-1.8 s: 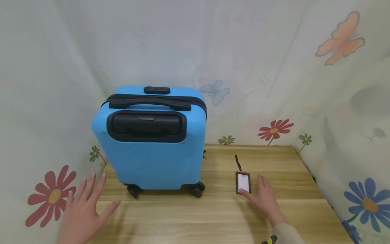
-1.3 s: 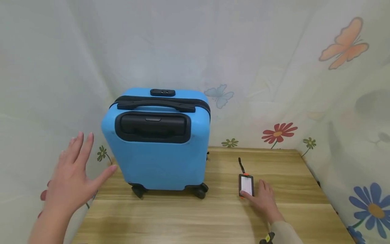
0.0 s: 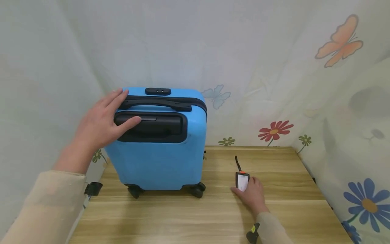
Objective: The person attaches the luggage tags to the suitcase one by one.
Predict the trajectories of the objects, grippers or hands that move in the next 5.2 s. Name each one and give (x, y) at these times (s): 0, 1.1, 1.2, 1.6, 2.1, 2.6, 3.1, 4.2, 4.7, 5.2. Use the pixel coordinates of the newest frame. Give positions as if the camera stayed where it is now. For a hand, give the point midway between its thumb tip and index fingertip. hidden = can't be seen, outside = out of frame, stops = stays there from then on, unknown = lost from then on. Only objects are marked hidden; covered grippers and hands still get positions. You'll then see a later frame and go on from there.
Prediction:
black and orange luggage tag with strap: (243, 182) (240, 183) (240, 184) (240, 184) (242, 179) (243, 167) (243, 165) (221, 174) (210, 173) (200, 174)
right hand: (237, 181) (237, 184) (236, 184) (236, 184) (237, 178) (238, 167) (238, 165) (215, 172) (203, 170) (195, 172)

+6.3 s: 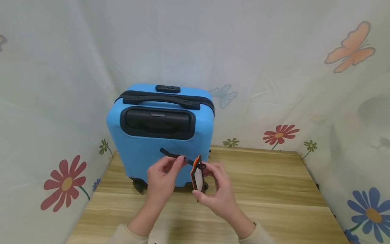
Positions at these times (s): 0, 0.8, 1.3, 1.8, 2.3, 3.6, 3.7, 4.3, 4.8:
black and orange luggage tag with strap: (197, 178) (198, 174) (196, 174) (192, 179) (196, 182) (195, 179) (195, 178) (193, 175) (187, 166)
left hand: (182, 159) (182, 157) (182, 157) (182, 157) (184, 158) (189, 161) (189, 161) (188, 158) (182, 148)
right hand: (193, 174) (194, 170) (193, 170) (199, 168) (197, 170) (196, 168) (197, 168) (197, 165) (192, 160)

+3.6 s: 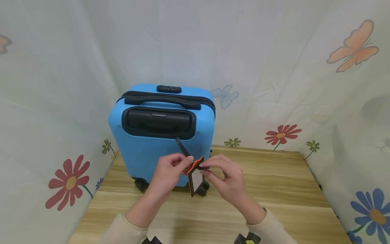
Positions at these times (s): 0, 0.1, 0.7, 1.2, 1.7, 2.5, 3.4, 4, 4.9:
black and orange luggage tag with strap: (196, 178) (196, 178) (194, 174) (187, 165) (183, 159) (179, 152) (171, 146) (174, 143) (174, 144)
left hand: (190, 161) (190, 160) (189, 157) (182, 148) (178, 141) (172, 128) (165, 112) (163, 108) (162, 111)
right hand: (197, 168) (198, 168) (197, 165) (192, 160) (185, 152) (182, 144) (175, 134) (178, 131) (178, 132)

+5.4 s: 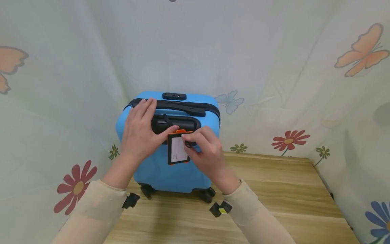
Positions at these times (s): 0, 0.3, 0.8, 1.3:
black and orange luggage tag with strap: (178, 148) (172, 148) stops
right hand: (180, 138) (176, 140) (173, 134) (172, 131)

